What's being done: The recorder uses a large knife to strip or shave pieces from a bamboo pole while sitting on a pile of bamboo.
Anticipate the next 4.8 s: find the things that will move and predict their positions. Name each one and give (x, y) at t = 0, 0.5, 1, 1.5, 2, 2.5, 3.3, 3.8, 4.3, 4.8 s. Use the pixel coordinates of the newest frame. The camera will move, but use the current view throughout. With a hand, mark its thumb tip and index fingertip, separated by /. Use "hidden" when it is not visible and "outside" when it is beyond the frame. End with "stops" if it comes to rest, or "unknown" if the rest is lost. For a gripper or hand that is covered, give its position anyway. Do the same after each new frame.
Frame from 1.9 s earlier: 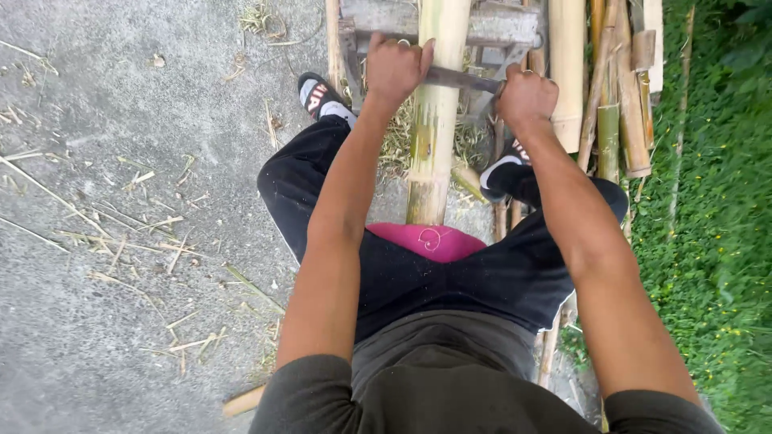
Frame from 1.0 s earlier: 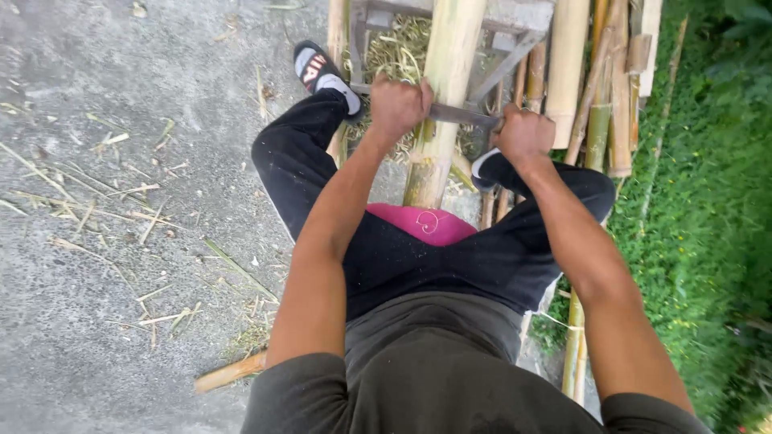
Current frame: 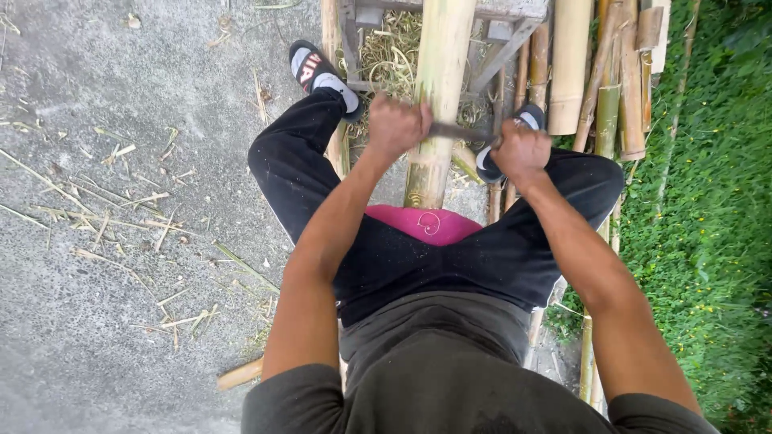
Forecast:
large knife: (457, 131) (456, 106) (461, 104) (454, 111) (450, 119) (449, 178) (446, 171) (456, 62) (448, 156) (451, 124)
left hand: (428, 103)/(412, 125) (422, 83)/(407, 110) (422, 75)/(408, 101) (416, 76)/(401, 103) (409, 90)/(396, 114) (409, 145)/(397, 168) (406, 145)/(394, 163) (413, 28)/(402, 53) (404, 132)/(395, 152) (407, 98)/(399, 115)
right hand: (502, 137)/(508, 133) (498, 123)/(506, 115) (506, 115)/(514, 107) (504, 119)/(510, 119) (496, 125)/(503, 122) (492, 179)/(497, 171) (492, 172)/(498, 167) (507, 66)/(515, 63) (495, 152)/(498, 150) (500, 121)/(507, 123)

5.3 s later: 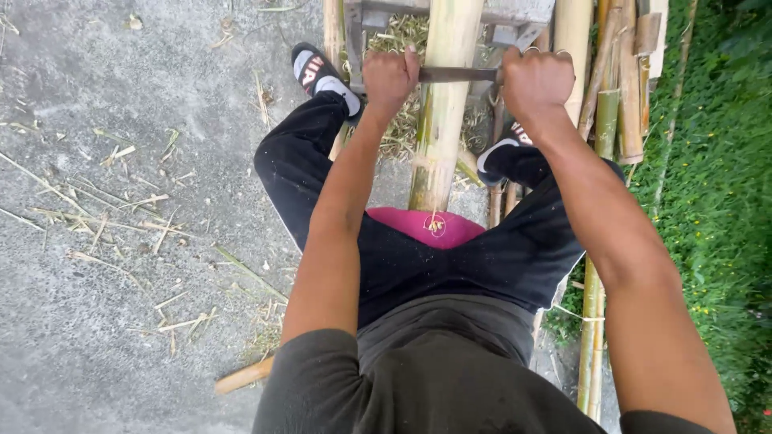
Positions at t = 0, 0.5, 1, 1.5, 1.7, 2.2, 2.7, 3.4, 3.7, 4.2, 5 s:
large knife: (458, 75) (453, 127) (453, 155) (462, 103) (459, 146) (457, 126) (459, 142) (458, 180) (458, 145) (453, 199) (445, 201)
left hand: (413, 46)/(404, 71) (409, 98)/(401, 119) (411, 123)/(400, 145) (419, 65)/(408, 93) (421, 108)/(407, 129) (413, 102)/(406, 122) (414, 119)/(405, 139) (414, 149)/(401, 165) (414, 123)/(403, 142) (416, 174)/(401, 191) (397, 171)/(392, 166)
right hand: (509, 73)/(519, 72) (499, 124)/(509, 121) (503, 151)/(504, 150) (511, 107)/(520, 103) (511, 140)/(513, 138) (512, 123)/(514, 122) (504, 141)/(510, 138) (501, 176)/(504, 171) (506, 147)/(508, 144) (497, 195)/(499, 193) (496, 205)/(492, 196)

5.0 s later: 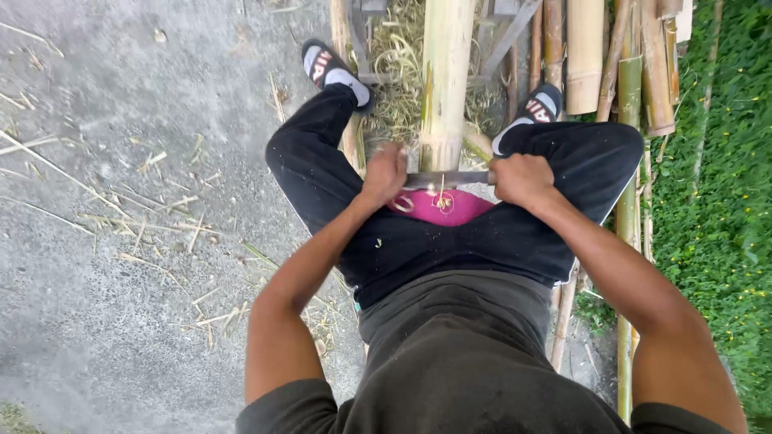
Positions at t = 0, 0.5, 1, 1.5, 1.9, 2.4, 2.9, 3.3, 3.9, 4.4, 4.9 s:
large knife: (451, 178) (620, 92) (576, 91) (580, 95) (592, 89) (572, 73) (572, 70) (556, 89) (531, 79) (511, 88) (468, 72)
thick shaved bamboo pole: (445, 89) (445, 89) (445, 89) (445, 89) (454, 62) (454, 38) (450, 49) (446, 78) stops
left hand: (401, 152)/(397, 148) (448, 173)/(437, 161) (418, 162)/(412, 162) (423, 168)/(414, 161) (455, 168)/(421, 132) (467, 163)/(437, 133) (470, 158)/(418, 132) (451, 142)/(409, 121) (431, 92)/(435, 96) (385, 112)/(354, 86) (442, 73)/(421, 68)
right hand: (502, 179)/(498, 171) (619, 146)/(628, 134) (609, 134)/(619, 125) (609, 140)/(618, 132) (616, 138)/(627, 127) (604, 119)/(616, 109) (606, 109)/(615, 101) (599, 121)/(604, 116) (575, 117)/(584, 105) (554, 119)/(556, 100) (509, 97)/(512, 86)

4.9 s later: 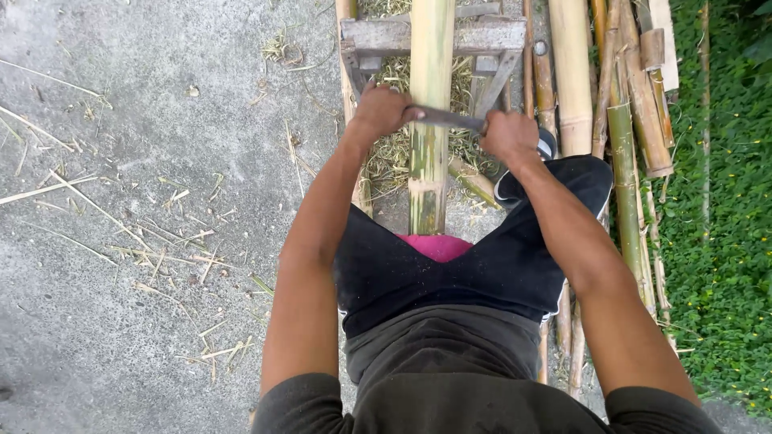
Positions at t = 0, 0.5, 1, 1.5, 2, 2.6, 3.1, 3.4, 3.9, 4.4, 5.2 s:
large knife: (449, 118) (447, 120) (448, 165) (442, 124) (448, 96) (452, 96) (452, 132) (454, 113) (451, 170) (451, 203) (448, 152)
left hand: (423, 119)/(407, 116) (424, 118)/(396, 119) (423, 165)/(402, 162) (419, 128)/(392, 133) (424, 94)/(402, 91) (429, 90)/(405, 89) (431, 131)/(409, 133) (436, 107)/(411, 105) (434, 163)/(412, 163) (429, 194)/(416, 182) (423, 159)/(403, 159)
right hand: (488, 140)/(491, 130) (488, 134)/(494, 124) (488, 169)/(493, 162) (483, 136)/(491, 132) (495, 108)/(499, 101) (492, 106)/(498, 100) (491, 138)/(496, 133) (493, 124)/(500, 117) (490, 168)/(492, 161) (489, 193)/(493, 192) (487, 165)/(492, 158)

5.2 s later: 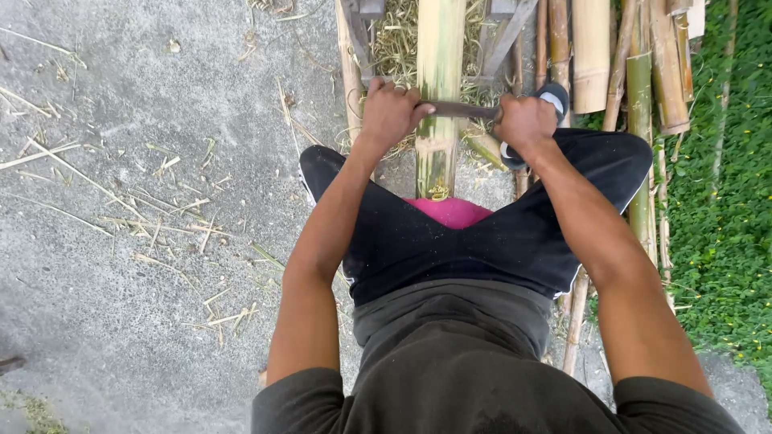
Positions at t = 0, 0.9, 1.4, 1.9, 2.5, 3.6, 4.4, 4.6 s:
large knife: (458, 110) (458, 172) (459, 173) (457, 106) (455, 71) (454, 67) (449, 63) (448, 60)
left hand: (432, 117)/(410, 118) (428, 174)/(412, 173) (437, 170)/(417, 170) (424, 111)/(412, 101) (422, 74)/(405, 69) (419, 68)/(403, 62) (415, 69)/(401, 65) (415, 63)/(400, 56)
right hand: (500, 123)/(506, 116) (497, 180)/(498, 171) (500, 175)/(499, 163) (501, 124)/(505, 108) (505, 88)/(514, 77) (501, 86)/(511, 74) (504, 67)/(507, 61) (506, 68)/(508, 62)

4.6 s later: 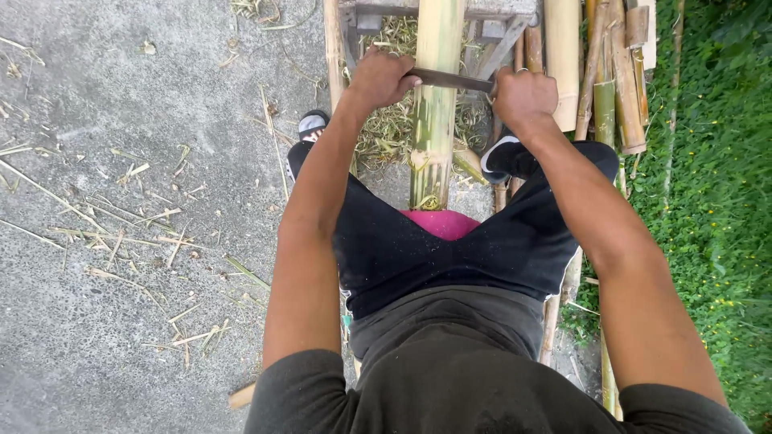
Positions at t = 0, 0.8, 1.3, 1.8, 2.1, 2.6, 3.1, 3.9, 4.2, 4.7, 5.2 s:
large knife: (451, 80) (450, 96) (445, 152) (446, 150) (447, 194) (450, 111) (445, 117) (438, 145) (439, 153) (438, 143) (432, 138)
left hand: (420, 81)/(404, 73) (416, 101)/(403, 96) (411, 154)/(402, 148) (413, 154)/(403, 148) (416, 195)/(405, 187) (422, 114)/(406, 108) (413, 120)/(396, 114) (407, 146)/(394, 140) (410, 152)/(396, 149) (407, 151)/(393, 146) (396, 137)/(388, 112)
right hand: (507, 91)/(508, 85) (498, 106)/(505, 100) (495, 162)/(495, 153) (493, 154)/(493, 148) (494, 194)/(493, 187) (498, 121)/(504, 114) (492, 123)/(498, 120) (493, 142)/(493, 137) (490, 146)/(493, 145) (489, 146)/(488, 142) (483, 150)/(482, 132)

